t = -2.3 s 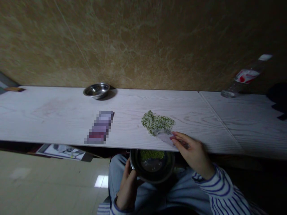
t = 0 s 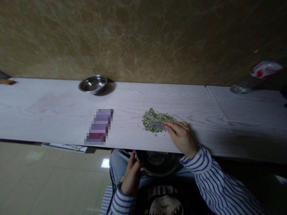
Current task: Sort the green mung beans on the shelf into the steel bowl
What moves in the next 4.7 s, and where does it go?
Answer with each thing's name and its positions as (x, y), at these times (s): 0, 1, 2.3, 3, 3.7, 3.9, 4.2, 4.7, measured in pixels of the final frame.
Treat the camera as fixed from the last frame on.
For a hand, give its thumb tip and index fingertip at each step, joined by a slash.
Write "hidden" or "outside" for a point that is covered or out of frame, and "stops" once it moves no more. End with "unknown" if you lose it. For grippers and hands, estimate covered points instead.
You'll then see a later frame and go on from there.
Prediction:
clear plastic protractor: (157, 127) (166, 132) (168, 137) (169, 136) (168, 139) (167, 138) (170, 135) (166, 136)
right hand: (166, 125)/(161, 124) (176, 133)/(171, 131) (180, 140)/(176, 137) (179, 138)/(175, 134) (180, 141)/(176, 138) (180, 141)/(176, 137) (180, 137)/(176, 134) (177, 138)/(173, 135)

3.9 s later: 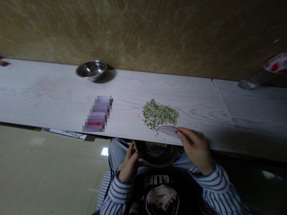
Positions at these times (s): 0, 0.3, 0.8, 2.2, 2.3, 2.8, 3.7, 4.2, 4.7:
steel bowl with mung beans: (157, 151) (156, 151) (156, 151) (154, 151) (154, 151) (153, 151) (152, 151) (151, 151) (148, 152)
clear plastic protractor: (168, 130) (171, 127) (167, 128) (163, 129) (163, 128) (163, 128) (161, 127) (158, 128) (151, 127)
left hand: (141, 152)/(138, 139) (141, 152)/(137, 139) (140, 152)/(137, 139) (138, 153)/(135, 140) (138, 153)/(135, 140) (138, 153)/(135, 140) (137, 153)/(134, 139) (135, 153)/(133, 140) (132, 154)/(130, 140)
right hand: (180, 133)/(177, 130) (181, 130)/(177, 126) (178, 131)/(174, 128) (174, 130)/(170, 127) (173, 130)/(169, 127) (174, 130)/(169, 126) (171, 129)/(167, 125) (168, 128)/(163, 126) (162, 126)/(156, 124)

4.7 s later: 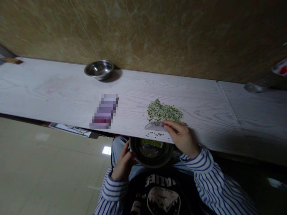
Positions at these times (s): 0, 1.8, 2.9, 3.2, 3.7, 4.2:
clear plastic protractor: (155, 127) (180, 131) (156, 125) (152, 122) (160, 117) (163, 116)
right hand: (166, 126)/(161, 124) (191, 135)/(189, 131) (166, 131)/(161, 124) (161, 126)/(155, 120) (170, 122)/(164, 116) (172, 120)/(166, 115)

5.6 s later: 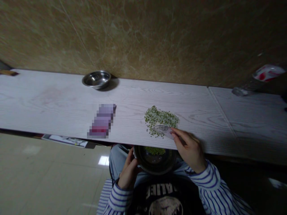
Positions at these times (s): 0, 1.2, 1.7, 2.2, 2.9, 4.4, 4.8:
clear plastic protractor: (164, 130) (173, 137) (170, 140) (169, 137) (158, 141) (166, 120) (160, 123)
right hand: (175, 134)/(170, 130) (183, 140)/(179, 136) (181, 143)/(177, 139) (180, 141)/(175, 136) (169, 142)/(163, 138) (175, 124)/(171, 119) (170, 125)/(165, 121)

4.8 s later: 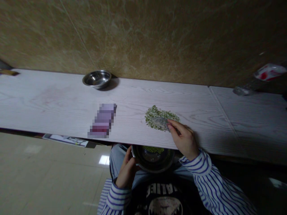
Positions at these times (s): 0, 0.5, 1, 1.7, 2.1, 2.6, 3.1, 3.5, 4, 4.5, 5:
clear plastic protractor: (161, 122) (158, 112) (157, 95) (144, 111) (143, 120) (147, 123) (152, 118) (153, 124) (151, 129) (151, 134) (153, 138)
pile of mung beans and rice: (161, 118) (159, 120) (162, 120) (161, 121) (160, 125) (160, 126) (161, 126) (162, 121) stops
right hand: (170, 125)/(166, 121) (166, 113)/(162, 108) (159, 96)/(160, 93) (150, 109)/(147, 107) (149, 115)/(145, 114) (153, 117)/(149, 117) (158, 114)/(154, 112) (162, 125)/(158, 121) (161, 132)/(155, 129) (162, 137)/(157, 135) (165, 140)/(158, 138)

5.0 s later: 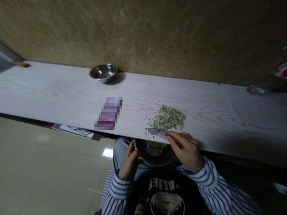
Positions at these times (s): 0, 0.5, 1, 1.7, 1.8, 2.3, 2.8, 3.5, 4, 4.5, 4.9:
right hand: (170, 136)/(164, 133) (175, 139)/(168, 137) (174, 137)/(170, 135) (173, 140)/(169, 138) (172, 141)/(168, 139) (172, 138)/(168, 136) (171, 137)/(165, 134) (170, 139)/(165, 136) (172, 134)/(168, 130) (169, 132)/(165, 128) (167, 132)/(163, 129)

